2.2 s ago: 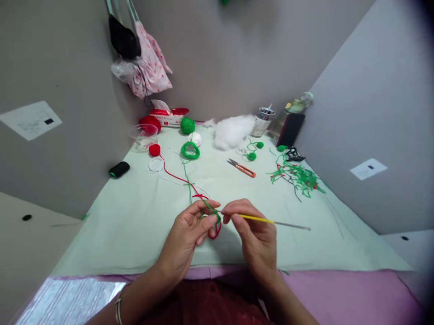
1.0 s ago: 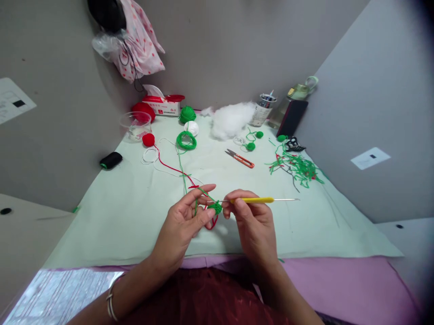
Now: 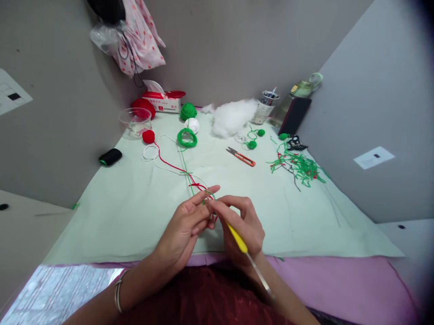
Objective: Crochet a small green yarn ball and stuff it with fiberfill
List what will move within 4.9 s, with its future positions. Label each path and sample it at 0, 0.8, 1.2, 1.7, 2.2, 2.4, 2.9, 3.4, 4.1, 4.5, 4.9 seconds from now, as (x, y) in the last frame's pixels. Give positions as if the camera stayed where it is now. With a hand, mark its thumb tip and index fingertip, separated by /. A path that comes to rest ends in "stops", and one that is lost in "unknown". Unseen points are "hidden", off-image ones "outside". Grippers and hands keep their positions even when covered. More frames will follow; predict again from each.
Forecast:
yellow-handled crochet hook: (238, 239) (259, 198) (265, 198) (267, 245) (243, 252) (271, 218) (246, 240) (263, 197) (242, 245) (255, 219) (262, 200)
left hand: (219, 201)/(220, 187) (219, 205)/(217, 186) (217, 206)/(216, 187) (214, 209)/(211, 185) (222, 206)/(214, 183) (218, 203)/(219, 186) (222, 201)/(223, 186) (219, 203)/(220, 189) (220, 201)/(220, 188) stops
right hand: (217, 213)/(211, 201) (239, 196)/(230, 196) (243, 199)/(232, 203) (234, 221)/(220, 220) (223, 218)/(211, 213) (236, 210)/(225, 206) (226, 212)/(217, 203) (240, 196)/(231, 198) (227, 215)/(213, 209) (225, 208)/(216, 203) (239, 197)/(228, 199)

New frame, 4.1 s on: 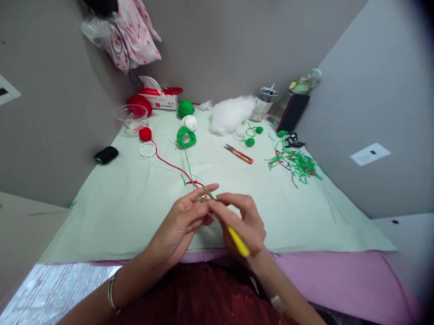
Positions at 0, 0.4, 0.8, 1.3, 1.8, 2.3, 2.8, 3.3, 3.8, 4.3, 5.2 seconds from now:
yellow-handled crochet hook: (238, 241) (251, 215) (258, 197) (265, 191) (269, 203) (234, 240) (263, 194) (237, 240) (265, 209) (260, 202) (274, 203)
left hand: (216, 198)/(216, 185) (218, 199)/(215, 182) (219, 197)/(217, 179) (216, 200)/(216, 184) (216, 196)/(214, 176) (221, 199)/(213, 176) (218, 197)/(218, 182) (220, 201)/(212, 179) (221, 200)/(218, 181) (224, 200)/(221, 180) (220, 197)/(217, 178)
right hand: (223, 212)/(209, 206) (221, 205)/(212, 200) (235, 194)/(224, 196) (243, 192)/(230, 195) (238, 199)/(227, 200) (222, 206)/(212, 199) (236, 191)/(226, 192) (223, 212)/(209, 205) (230, 203)/(219, 200) (237, 194)/(226, 197) (246, 199)/(233, 199)

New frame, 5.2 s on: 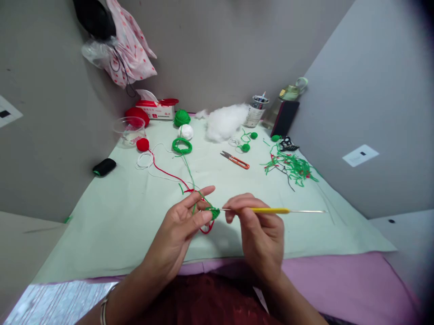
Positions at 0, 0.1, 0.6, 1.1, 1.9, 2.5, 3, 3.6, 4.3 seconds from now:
yellow-handled crochet hook: (267, 210) (258, 211) (259, 211) (256, 207) (266, 224) (265, 214) (257, 199) (256, 209) (258, 207)
left hand: (215, 207)/(213, 187) (218, 210)/(213, 186) (218, 208)/(217, 191) (216, 211)/(216, 191) (214, 208)/(213, 192) (215, 205)/(215, 192) (214, 209)/(213, 191) (216, 208)/(215, 191) (217, 210)/(218, 195)
right hand: (241, 207)/(228, 208) (233, 207)/(221, 208) (237, 205)/(226, 207) (233, 204)/(222, 207) (231, 214)/(220, 211) (233, 208)/(223, 205) (240, 199)/(228, 203) (234, 205)/(222, 207) (232, 203)/(223, 204)

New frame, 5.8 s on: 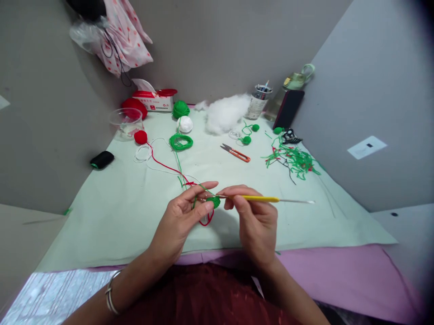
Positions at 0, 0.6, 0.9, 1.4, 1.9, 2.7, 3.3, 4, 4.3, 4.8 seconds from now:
yellow-handled crochet hook: (258, 199) (248, 231) (255, 208) (253, 199) (259, 215) (257, 220) (259, 191) (258, 202) (230, 242) (259, 195)
right hand: (232, 193)/(222, 194) (223, 208)/(212, 203) (228, 201)/(217, 200) (234, 194)/(223, 197) (228, 207)/(215, 202) (229, 205)/(217, 202) (238, 193)/(227, 197) (235, 198)/(224, 200) (219, 211)/(207, 203) (235, 193)/(224, 195)

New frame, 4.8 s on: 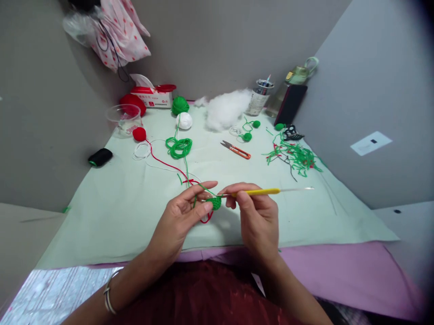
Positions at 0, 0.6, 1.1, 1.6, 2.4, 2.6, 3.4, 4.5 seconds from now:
yellow-handled crochet hook: (260, 192) (255, 228) (235, 236) (259, 189) (257, 203) (232, 237) (264, 201) (250, 237)
right hand: (235, 191)/(223, 193) (229, 208)/(216, 202) (222, 207)/(210, 201) (239, 189)/(228, 191) (231, 198)/(220, 198) (221, 208)/(211, 200) (238, 200)/(224, 199) (229, 210)/(215, 206)

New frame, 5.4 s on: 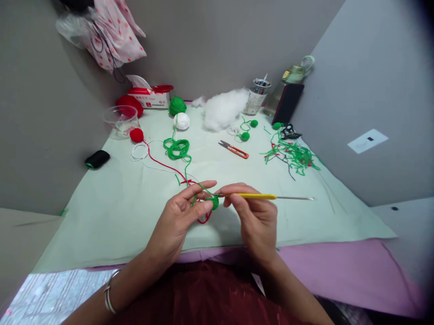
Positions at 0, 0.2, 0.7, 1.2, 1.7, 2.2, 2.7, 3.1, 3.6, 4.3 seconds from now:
yellow-handled crochet hook: (256, 196) (258, 188) (241, 241) (261, 204) (252, 202) (265, 194) (275, 210) (233, 237) (260, 191) (268, 214)
right hand: (230, 191)/(220, 193) (239, 188)/(227, 191) (221, 213)/(209, 208) (228, 200)/(217, 197) (232, 196)/(221, 198) (240, 196)/(227, 197) (239, 202)/(225, 199) (222, 206)/(210, 200) (238, 190)/(225, 191) (234, 204)/(222, 201)

